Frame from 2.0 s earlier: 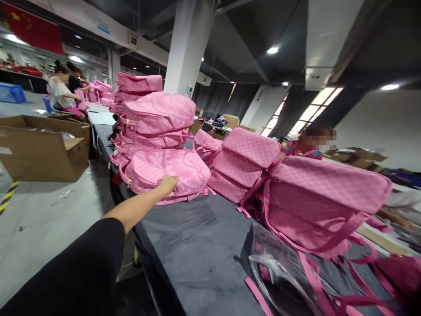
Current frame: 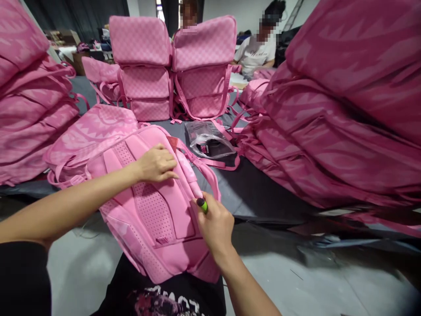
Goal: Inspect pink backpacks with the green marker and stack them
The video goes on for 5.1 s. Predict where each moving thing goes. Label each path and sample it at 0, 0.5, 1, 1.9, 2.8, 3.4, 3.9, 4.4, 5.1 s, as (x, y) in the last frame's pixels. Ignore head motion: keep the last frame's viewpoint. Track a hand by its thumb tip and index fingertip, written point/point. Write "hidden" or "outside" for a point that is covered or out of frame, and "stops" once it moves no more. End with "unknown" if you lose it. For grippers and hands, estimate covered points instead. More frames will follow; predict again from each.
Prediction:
pink patterned backpack: (157, 204) (158, 206) (157, 214) (143, 190) (144, 187) (146, 210) (150, 248) (173, 230) (174, 217)
green marker: (203, 205) (211, 210) (220, 216) (194, 197) (193, 189) (187, 205) (179, 229) (185, 211) (194, 178)
left hand: (177, 175)/(167, 167) (162, 154)/(156, 148) (175, 196)/(176, 185) (176, 189)/(170, 188) (177, 187)/(171, 186) unknown

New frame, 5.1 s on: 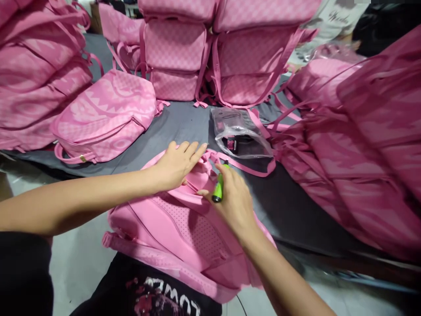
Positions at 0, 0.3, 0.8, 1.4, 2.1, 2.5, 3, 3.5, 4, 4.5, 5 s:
pink patterned backpack: (187, 226) (186, 223) (187, 218) (184, 214) (184, 214) (190, 219) (199, 227) (203, 225) (196, 221) (194, 220) (191, 221)
green marker: (220, 183) (205, 170) (212, 181) (207, 193) (199, 190) (188, 188) (189, 189) (183, 184) (180, 182) stops
left hand: (188, 178)/(205, 146) (185, 177)/(205, 146) (188, 176)/(202, 150) (187, 169)/(201, 151) (187, 170)/(201, 152) (170, 175)/(196, 144) (166, 168)/(197, 146) (166, 168)/(195, 146) stops
right hand: (204, 186)/(215, 166) (200, 177)/(203, 159) (203, 182)/(210, 165) (197, 191)/(193, 185) (192, 189)/(189, 184) (183, 189)/(181, 181) (181, 188)/(181, 180) (177, 183)/(175, 176) (174, 182)/(172, 175) stops

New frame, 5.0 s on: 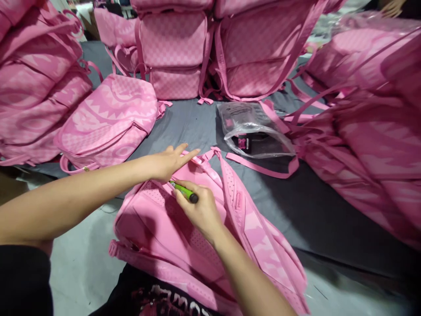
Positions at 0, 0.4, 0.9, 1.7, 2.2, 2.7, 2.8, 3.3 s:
pink patterned backpack: (201, 239) (194, 233) (190, 205) (190, 246) (185, 239) (185, 230) (186, 227) (182, 226)
green marker: (184, 191) (192, 188) (196, 188) (203, 188) (182, 193) (165, 173) (165, 171) (161, 167)
left hand: (170, 173)/(199, 150) (168, 172)/(197, 152) (166, 171)/(197, 152) (162, 192)/(156, 160) (161, 191)/(156, 161) (155, 187)/(153, 161) stops
right hand: (176, 192)/(173, 184) (191, 186)/(183, 184) unknown

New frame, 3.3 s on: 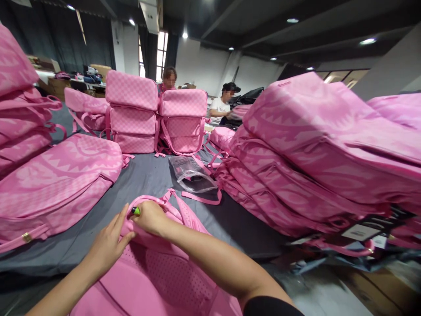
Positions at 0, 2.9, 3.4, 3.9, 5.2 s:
pink patterned backpack: (158, 268) (147, 75) stops
pink patterned backpack: (58, 186) (80, 174) (66, 186) hidden (145, 251)
green marker: (136, 211) hidden hidden hidden (188, 248)
left hand: (132, 229)/(128, 205) (120, 163)/(111, 148) (68, 175)/(58, 173) (62, 291)/(59, 254) (158, 198)/(147, 192)

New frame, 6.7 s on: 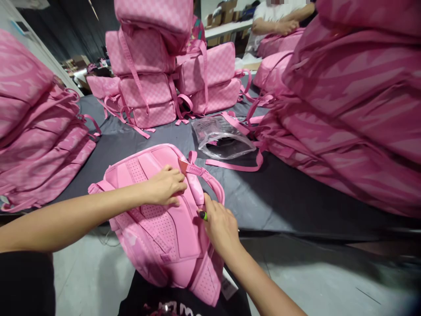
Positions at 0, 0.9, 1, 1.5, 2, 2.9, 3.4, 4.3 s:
pink patterned backpack: (163, 219) (159, 216) (158, 213) (150, 218) (152, 209) (151, 206) (153, 207) (182, 275)
green marker: (203, 215) (199, 192) (199, 190) (170, 159) (217, 211) (204, 201) (200, 200) (197, 241)
left hand: (181, 204)/(177, 191) (168, 181)/(165, 165) (159, 168)/(150, 149) (155, 176)/(154, 160) (180, 203)/(178, 195) (183, 198)/(178, 196) (181, 201)/(177, 195) (162, 204)/(170, 193)
right hand: (208, 210)/(204, 195) (181, 190)/(184, 191) (180, 188)/(183, 189) (148, 148)/(154, 149) (198, 207)/(204, 205) (187, 198)/(191, 198) (186, 197)/(189, 197) (186, 228)/(177, 222)

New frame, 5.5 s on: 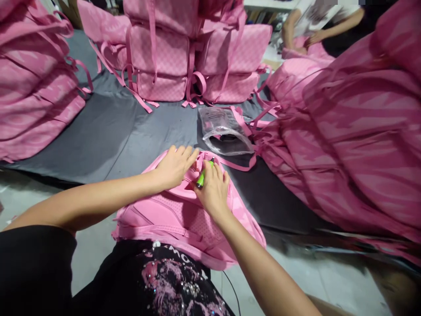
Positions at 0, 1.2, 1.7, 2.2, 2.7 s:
pink patterned backpack: (187, 211) (180, 205) stops
green marker: (205, 175) (197, 187) (195, 189) (193, 191) (192, 192)
right hand: (197, 181)/(203, 160) (192, 189)/(189, 185) (188, 187)/(187, 184) stops

